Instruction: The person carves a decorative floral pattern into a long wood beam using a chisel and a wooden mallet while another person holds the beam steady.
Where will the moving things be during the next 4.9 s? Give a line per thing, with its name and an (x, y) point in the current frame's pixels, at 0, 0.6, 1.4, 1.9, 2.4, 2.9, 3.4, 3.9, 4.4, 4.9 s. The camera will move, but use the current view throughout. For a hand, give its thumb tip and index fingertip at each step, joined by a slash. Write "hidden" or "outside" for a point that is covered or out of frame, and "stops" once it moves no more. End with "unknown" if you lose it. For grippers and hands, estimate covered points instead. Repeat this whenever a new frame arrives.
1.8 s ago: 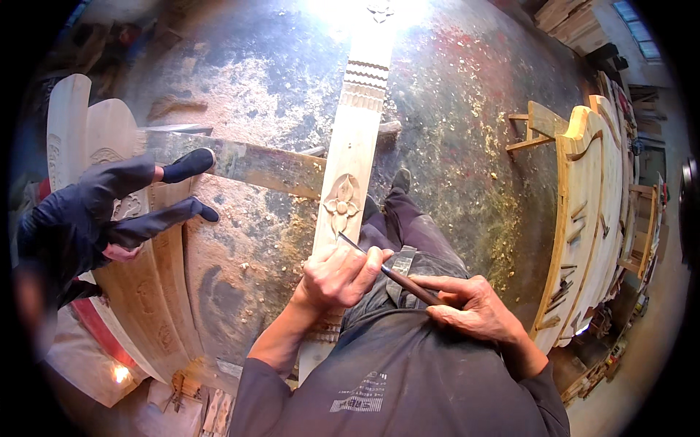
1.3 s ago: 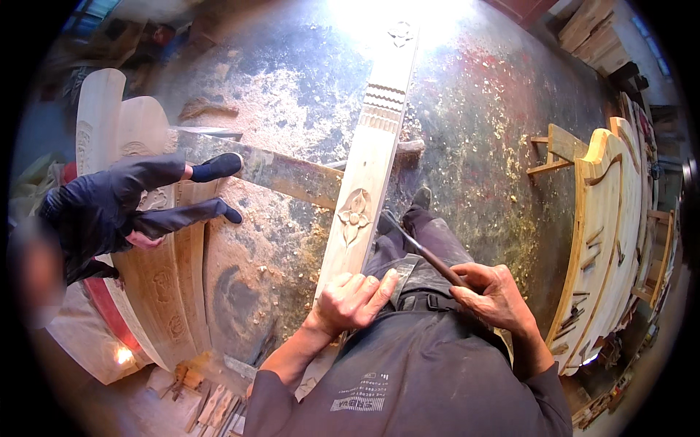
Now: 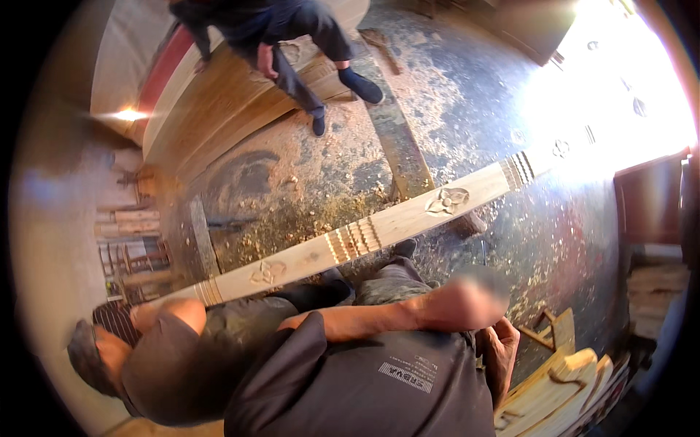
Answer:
wood-handled carving chisel: (478, 304) (483, 317) (380, 304) (338, 296) (328, 296) (321, 292) stops
left hand: (483, 304)/(485, 300) (460, 297)/(458, 297) (356, 278)/(348, 266) (312, 280)/(303, 272) stops
right hand: (485, 321)/(481, 315) (488, 333)/(486, 315) (374, 321)/(365, 292) (338, 307)/(319, 289) (332, 301)/(318, 289) (320, 294)/(313, 287) (318, 293)/(314, 286) (322, 297)/(314, 287) stops

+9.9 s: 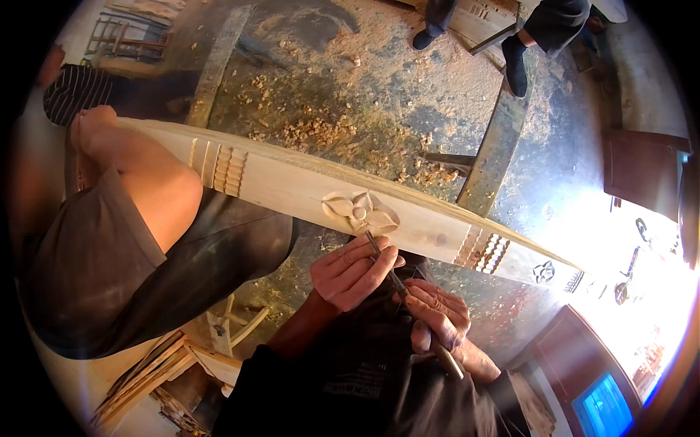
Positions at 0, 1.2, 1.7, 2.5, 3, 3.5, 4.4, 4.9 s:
wood-handled carving chisel: (409, 297) (406, 292) (407, 291) (408, 286) (477, 286) (517, 301) (259, 278) (264, 277)
left hand: (397, 256)/(393, 245) (390, 251)/(393, 244) (392, 251)/(392, 239) (389, 249)/(391, 238) (398, 246)/(391, 237) (395, 254)/(389, 244) (318, 287)/(295, 270) (321, 295)/(302, 278)
right hand: (420, 313)/(409, 299) (416, 306)/(407, 291) (419, 301)/(407, 291) (412, 295)/(408, 279) (459, 301)/(474, 287) (507, 279)/(521, 265) (263, 302)/(250, 284) (244, 322)/(259, 285)

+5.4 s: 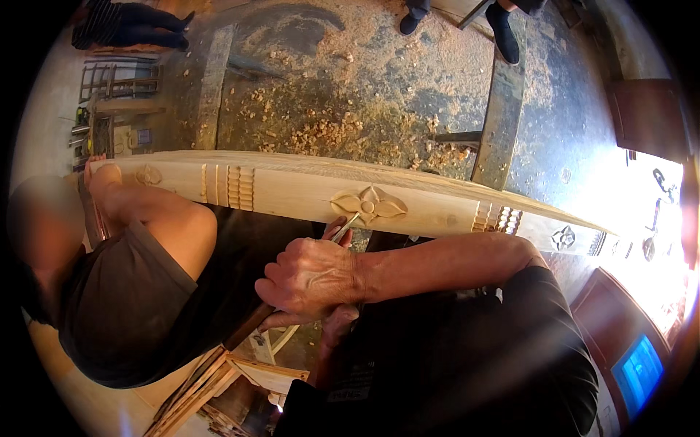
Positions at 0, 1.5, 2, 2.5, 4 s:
right hand: (273, 326)/(284, 288) (266, 310)/(280, 277) (274, 324)/(282, 290) stops

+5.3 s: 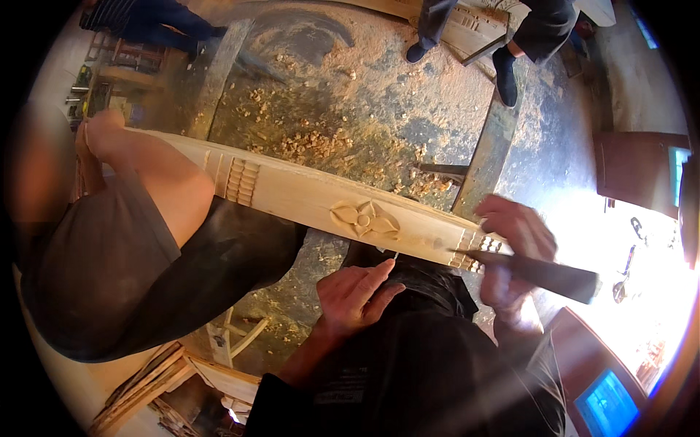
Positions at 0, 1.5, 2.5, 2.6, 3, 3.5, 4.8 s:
wood-handled carving chisel: (520, 268) (468, 205) (465, 197) (464, 196) (459, 195) (471, 224) (466, 211)
left hand: (400, 283)/(393, 259) (434, 217)/(435, 190) (433, 214)/(434, 184) (433, 214)/(433, 183) (428, 214)/(429, 183) (441, 231)/(450, 216) (434, 220)/(437, 193)
right hand: (469, 251)/(480, 218) (487, 198)/(462, 198) (476, 194)/(458, 193) (475, 192)/(457, 192) (472, 189)/(453, 192) (495, 215)/(470, 216) (480, 206)/(460, 204)

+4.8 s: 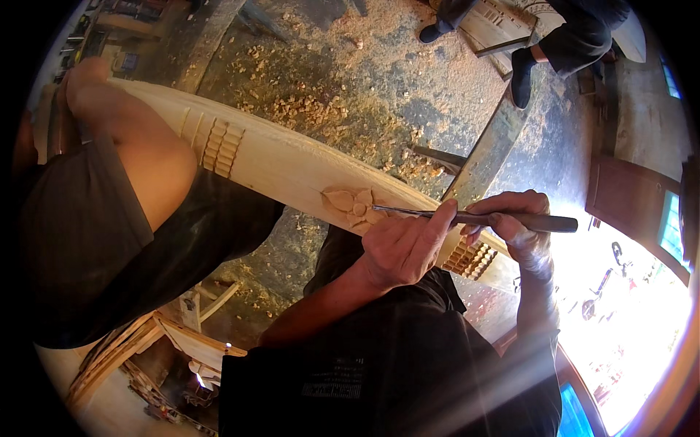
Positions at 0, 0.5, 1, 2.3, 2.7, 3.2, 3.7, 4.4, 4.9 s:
wood-handled carving chisel: (475, 219) (477, 211) (468, 196) (345, 89) (315, 97) (320, 104) (321, 106) (304, 112) (304, 105)
left hand: (436, 219)/(448, 193) (441, 214)/(447, 188) (439, 207)/(438, 181) (352, 160)/(344, 141) (344, 154)/(335, 141) (347, 163)/(336, 147) (348, 162)/(336, 146) (342, 161)/(332, 145) (345, 162)/(338, 154)
right hand: (492, 218)/(469, 208) (493, 208)/(470, 202) (481, 193)/(460, 188) outside/(298, 44) outside/(274, 95) (303, 3)/(273, 83) (303, 4)/(285, 76) (281, 15)/(274, 113) (291, 22)/(295, 92)

